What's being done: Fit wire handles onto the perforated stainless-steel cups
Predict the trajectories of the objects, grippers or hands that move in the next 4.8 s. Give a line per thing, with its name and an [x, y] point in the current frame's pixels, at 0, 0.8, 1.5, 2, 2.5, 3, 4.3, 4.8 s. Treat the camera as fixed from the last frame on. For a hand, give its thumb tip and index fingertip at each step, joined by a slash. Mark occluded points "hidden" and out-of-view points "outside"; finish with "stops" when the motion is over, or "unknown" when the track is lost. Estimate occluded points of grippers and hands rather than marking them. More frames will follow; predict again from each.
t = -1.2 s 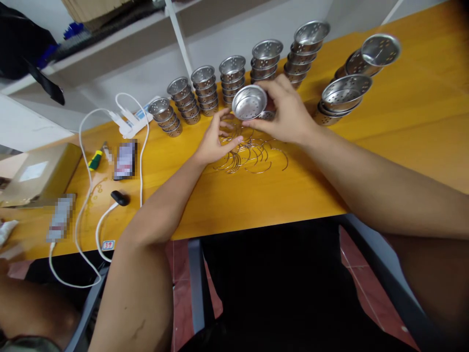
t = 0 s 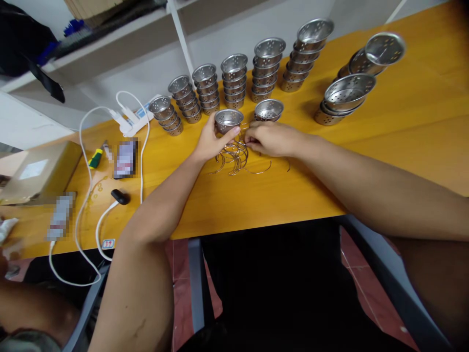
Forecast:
perforated steel cup: [229, 121] [225, 123] [234, 131] [238, 134] [228, 124] [232, 125] stops
curved wire handle: [245, 143] [263, 109] [257, 110] [251, 118] [254, 105] [245, 114] [240, 122] [237, 126]
left hand: [235, 131]/[230, 114] [235, 137]/[223, 109] [243, 148]/[238, 120] [247, 150]/[241, 118] [238, 137]/[227, 109] [241, 144]/[231, 111] [242, 147]/[238, 118] [242, 146]/[237, 117]
right hand: [248, 144]/[246, 148] [251, 110]/[263, 111] [247, 113]/[259, 110] [247, 124]/[250, 124] [246, 111]/[250, 110] [237, 121]/[240, 119] [239, 131]/[245, 126] [229, 136]/[242, 129]

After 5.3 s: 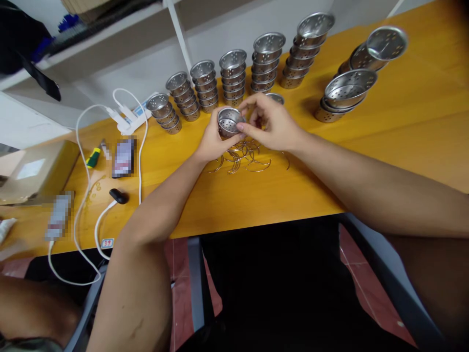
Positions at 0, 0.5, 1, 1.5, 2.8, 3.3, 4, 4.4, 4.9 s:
perforated steel cup: [230, 122] [228, 121] [234, 124] [286, 83] [295, 99] [305, 100] stops
perforated steel cup: [275, 99] [275, 99] [275, 99] [275, 99] [275, 99] [262, 107] [266, 107] [266, 105] [239, 124]
left hand: [238, 140]/[230, 106] [237, 137]/[226, 103] [241, 140]/[232, 105] [238, 139]/[230, 106] [236, 138]/[235, 115] [236, 137]/[235, 117] [236, 136]/[235, 114] [235, 136]/[235, 112] [243, 144]/[236, 107]
right hand: [232, 135]/[236, 116] [232, 134]/[234, 126] [230, 148]/[227, 128] [278, 105]/[280, 64] [285, 104]/[280, 87] [246, 123]/[255, 90] [252, 125]/[260, 96] [247, 121]/[261, 86] [226, 146]/[224, 104]

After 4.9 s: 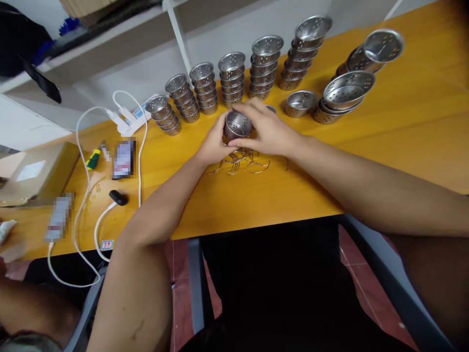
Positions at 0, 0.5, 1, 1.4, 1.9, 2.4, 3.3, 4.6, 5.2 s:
perforated steel cup: [237, 126] [221, 119] [223, 120] [221, 120] [221, 121] [223, 124] [234, 128] stops
curved wire handle: hidden hidden [236, 146] [237, 137] [247, 123] [251, 117] [244, 116] [238, 124] [237, 128]
left hand: [242, 145]/[235, 109] [232, 128]/[215, 104] [234, 129]/[216, 100] [232, 130]/[215, 100] [229, 129]/[215, 104] [236, 137]/[221, 109] [243, 147]/[234, 111] [238, 142]/[236, 121] [243, 145]/[237, 118]
right hand: [225, 148]/[223, 106] [235, 159]/[238, 153] [239, 147]/[236, 151] [238, 138]/[237, 142] [241, 125]/[247, 125] [247, 122]/[250, 124] [232, 120]/[241, 121] [237, 134]/[241, 128] [236, 137]/[240, 131]

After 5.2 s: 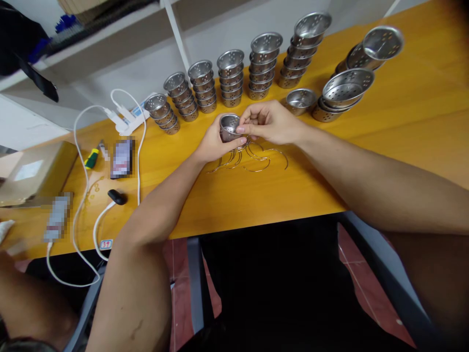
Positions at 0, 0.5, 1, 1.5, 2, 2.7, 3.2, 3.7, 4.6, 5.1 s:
perforated steel cup: [230, 127] [227, 122] [236, 126] [310, 69] [308, 78] [306, 90] stops
perforated steel cup: [255, 111] [255, 111] [255, 111] [255, 111] [255, 111] [259, 115] [233, 121] [219, 120] stops
curved wire handle: hidden hidden hidden hidden hidden hidden hidden hidden [236, 139] [244, 118]
left hand: [242, 144]/[236, 117] [237, 138]/[227, 108] [240, 145]/[230, 104] [235, 136]/[231, 107] [234, 136]/[232, 108] [235, 136]/[232, 111] [238, 140]/[231, 106] [228, 128]/[217, 112] [228, 129]/[216, 102] [230, 131]/[219, 107]
right hand: [234, 135]/[239, 130] [230, 141]/[233, 125] [231, 143]/[222, 110] [294, 93]/[297, 51] unknown

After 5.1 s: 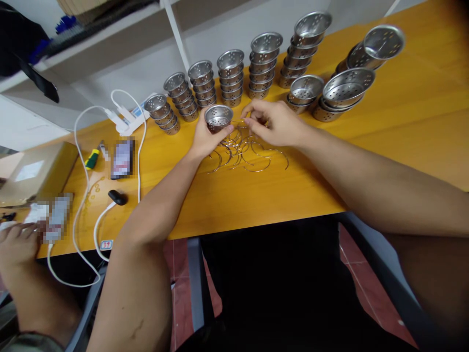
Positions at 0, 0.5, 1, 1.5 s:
perforated steel cup: [218, 119] [225, 124] [231, 129] [234, 128]
curved wire handle: [244, 118] [250, 111] [244, 118] [247, 112]
left hand: [230, 131]/[218, 107] [233, 133]/[236, 121] [239, 146]/[237, 124] [242, 149]/[238, 118]
right hand: [236, 127]/[237, 122] [246, 116]/[250, 113] [239, 120]/[243, 122] [240, 116]/[249, 116]

